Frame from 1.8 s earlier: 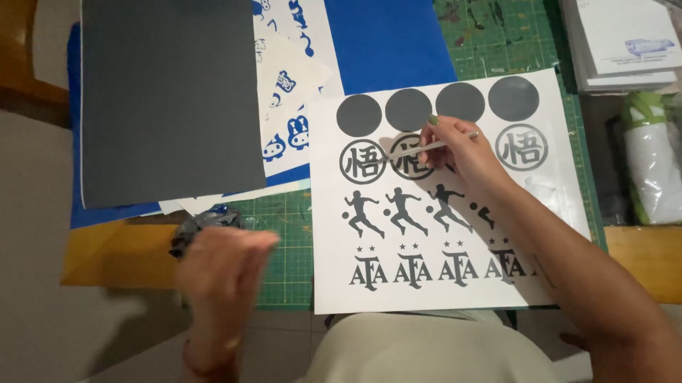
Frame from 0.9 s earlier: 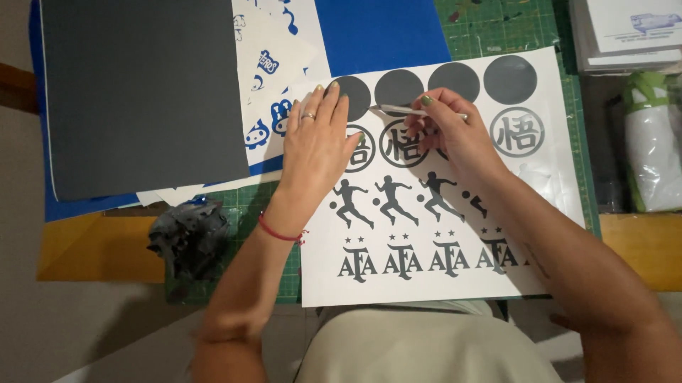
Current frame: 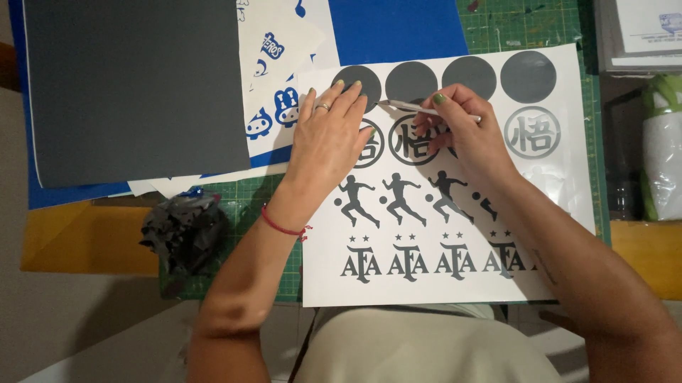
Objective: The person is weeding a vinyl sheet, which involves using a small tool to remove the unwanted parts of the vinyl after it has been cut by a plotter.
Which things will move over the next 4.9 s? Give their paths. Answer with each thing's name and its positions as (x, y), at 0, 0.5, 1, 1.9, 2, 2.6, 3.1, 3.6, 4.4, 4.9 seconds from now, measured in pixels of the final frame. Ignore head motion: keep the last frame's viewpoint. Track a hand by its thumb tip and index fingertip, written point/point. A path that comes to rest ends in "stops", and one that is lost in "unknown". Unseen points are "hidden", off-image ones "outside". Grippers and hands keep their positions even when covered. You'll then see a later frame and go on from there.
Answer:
thin silver weeding tool: (428, 110) (426, 109) (422, 108) (426, 107) (427, 106) (425, 107) (426, 106) (439, 94) (440, 41) (428, 54)
small dark vinyl scraps: hidden hidden (368, 99) (342, 77) (340, 76) (325, 68) (323, 73) (317, 72) (326, 80) (320, 86)
left hand: (372, 130)/(364, 102) (369, 128)/(364, 104) (368, 100)/(359, 98) (324, 68)/(328, 74) (319, 65)/(323, 70) (303, 51)/(307, 56) (309, 53)/(312, 57) (306, 53)/(309, 55) (318, 56)/(321, 61) (314, 55)/(317, 60)
right hand: (436, 97)/(423, 109) (431, 98)/(418, 110) (428, 94)/(417, 106) (434, 95)/(426, 107) (435, 93)/(427, 105) (433, 93)/(424, 105) (435, 92)/(425, 106) (453, 79)/(445, 92) (445, 15)/(439, 39) (445, 17)/(431, 52)

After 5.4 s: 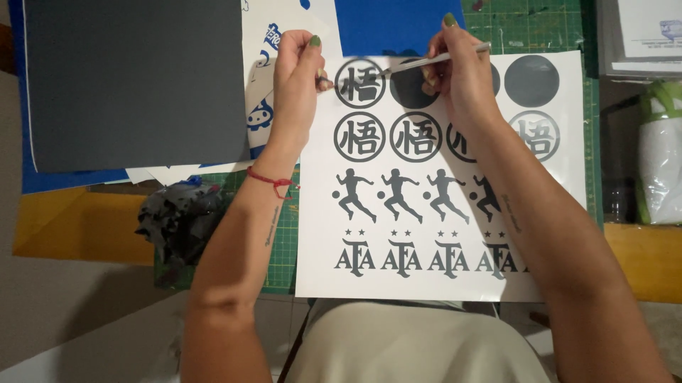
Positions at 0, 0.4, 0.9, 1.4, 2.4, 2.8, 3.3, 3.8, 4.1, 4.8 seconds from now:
thin silver weeding tool: (435, 60) (432, 60) (429, 61) (429, 62) (428, 63) (431, 61) (432, 67) (428, 68) stops
small dark vinyl scraps: (321, 80) (313, 88) (321, 49) (339, 66) (345, 84) stops
left hand: (316, 43)/(318, 49) (306, 33)/(311, 45) (299, 72)/(320, 50) (334, 69)/(339, 72) (348, 96)/(365, 78) (357, 88)/(366, 81) (353, 82)/(353, 88) (357, 91)/(357, 91) (359, 93)/(359, 87) (359, 88)/(356, 89)
right hand: (446, 20)/(434, 58) (442, 21)/(430, 61) (437, 27)/(427, 62) (435, 26)/(424, 62) (433, 25)/(421, 63) (439, 24)/(427, 63) (433, 34)/(427, 69) (428, 35)/(419, 70) (419, 36)/(414, 72) (425, 28)/(415, 67)

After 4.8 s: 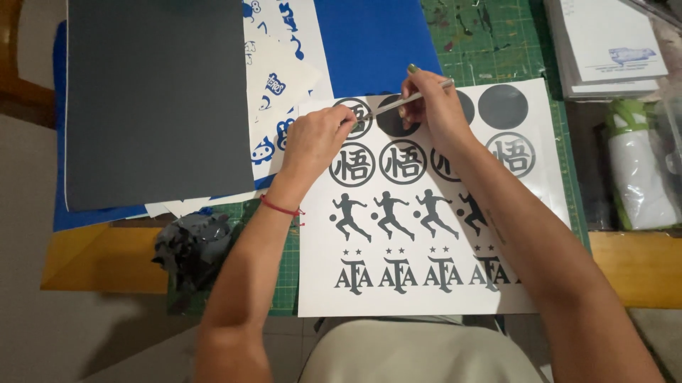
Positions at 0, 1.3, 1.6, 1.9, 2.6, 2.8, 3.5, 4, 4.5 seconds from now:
thin silver weeding tool: (410, 98) (412, 97) (410, 99) (407, 102) (456, 55) (491, 67) (467, 91) stops
small dark vinyl scraps: (343, 121) hidden (331, 118) (340, 125) (325, 115) (328, 113) (360, 117) (380, 97) (379, 101)
left hand: (353, 121)/(351, 122) (323, 105)/(344, 111) (344, 110)/(342, 122) (352, 125)/(349, 122) (339, 112)/(341, 113) (340, 109)/(338, 115) (373, 115)/(375, 117) (399, 93)/(389, 103) (399, 98)/(397, 105)
right hand: (408, 67)/(402, 100) (413, 64)/(409, 98) (409, 67)/(404, 100) (402, 69)/(399, 104) (478, 22)/(463, 54) (498, 40)/(489, 63) (471, 66)/(465, 88) stops

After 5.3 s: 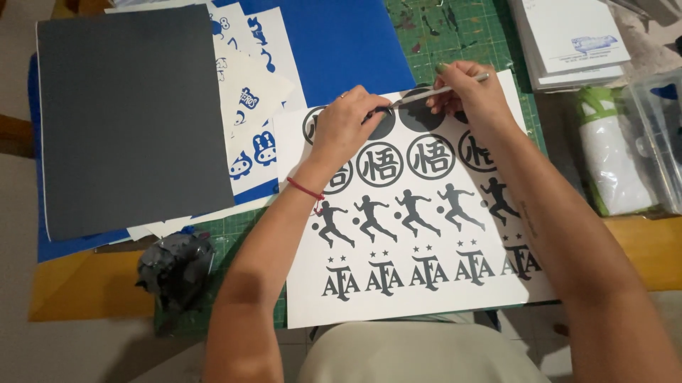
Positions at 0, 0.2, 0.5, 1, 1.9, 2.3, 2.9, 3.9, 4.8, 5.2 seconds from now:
small dark vinyl scraps: (371, 114) (372, 113) hidden hidden hidden (342, 106) (369, 107) (329, 88) (311, 72) (311, 74)
left hand: (381, 112)/(388, 104) (381, 113)/(385, 105) (382, 112)/(384, 104) (380, 111)/(383, 104) (371, 113)/(374, 109) (358, 100)/(362, 101) (387, 117)/(381, 90) (339, 86)/(340, 74) (316, 70)/(317, 58) (310, 64)/(309, 51)
right hand: (438, 68)/(436, 91) (439, 67)/(436, 90) (439, 66)/(436, 90) (442, 65)/(437, 89) (441, 68)/(437, 90) (433, 72)/(434, 95) (429, 79)/(430, 97) stops

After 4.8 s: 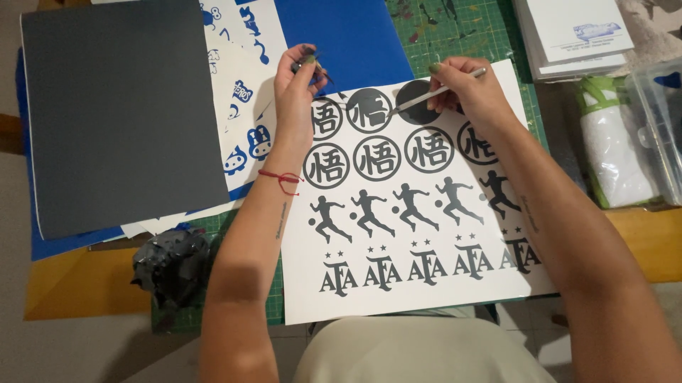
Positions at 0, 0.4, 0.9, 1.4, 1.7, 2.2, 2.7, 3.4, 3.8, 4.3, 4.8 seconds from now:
thin silver weeding tool: (436, 93) (435, 93) (437, 90) (428, 85) (424, 90) (414, 95) (416, 95) (431, 90) (433, 94) stops
small dark vinyl scraps: (307, 64) (307, 65) (342, 82) (338, 82) (334, 77) (337, 75) (344, 83) (354, 94) (354, 103) (356, 111) (361, 108)
left hand: (313, 61)/(313, 49) (306, 55)/(305, 42) (356, 83)/(360, 73) (351, 84)/(356, 71) (349, 75)/(352, 63) (354, 74)/(355, 63) (348, 108)/(373, 81) (369, 95)/(355, 88) (360, 99)/(357, 102) (367, 115)/(358, 108) (373, 117)/(359, 107)
right hand: (430, 67)/(431, 93) (428, 67)/(430, 93) (435, 65)/(436, 88) (430, 64)/(425, 85) (421, 74)/(416, 91) (409, 86)/(403, 99) (409, 86)/(405, 100) (431, 64)/(425, 91) (430, 65)/(428, 93) (429, 66)/(428, 92) (425, 68)/(423, 95)

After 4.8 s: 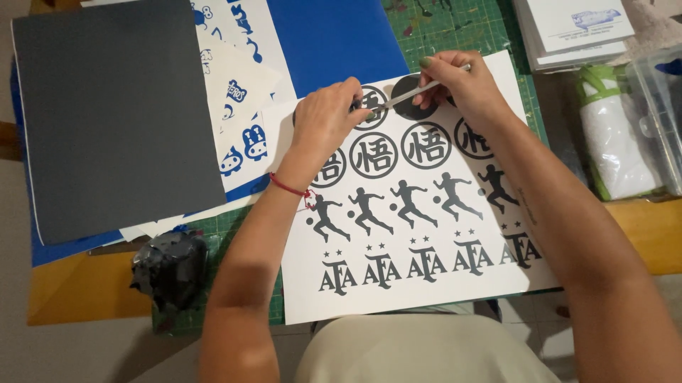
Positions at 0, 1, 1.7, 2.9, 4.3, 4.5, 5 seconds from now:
white sheet with dark vinyl decals: (403, 186) (403, 186) (403, 186) (408, 192) (430, 36) (438, 98) (412, 151)
thin silver weeding tool: (425, 87) (429, 79) (429, 83) (452, 28) (603, 50) (527, 166) (532, 227)
small dark vinyl scraps: (357, 102) (348, 92) (366, 92) (339, 76) hidden hidden hidden
left hand: (369, 111)/(355, 102) (359, 95)/(354, 89) (377, 98)/(368, 89) (357, 63)/(345, 74) (227, 284)/(216, 294) (366, 224)/(347, 212) (357, 220)/(338, 188)
right hand: (420, 60)/(419, 87) (429, 53)/(426, 79) (435, 55)/(430, 79) (452, 40)/(445, 40) (597, 17)/(601, 16) (532, 147)/(534, 116) (515, 256)/(507, 236)

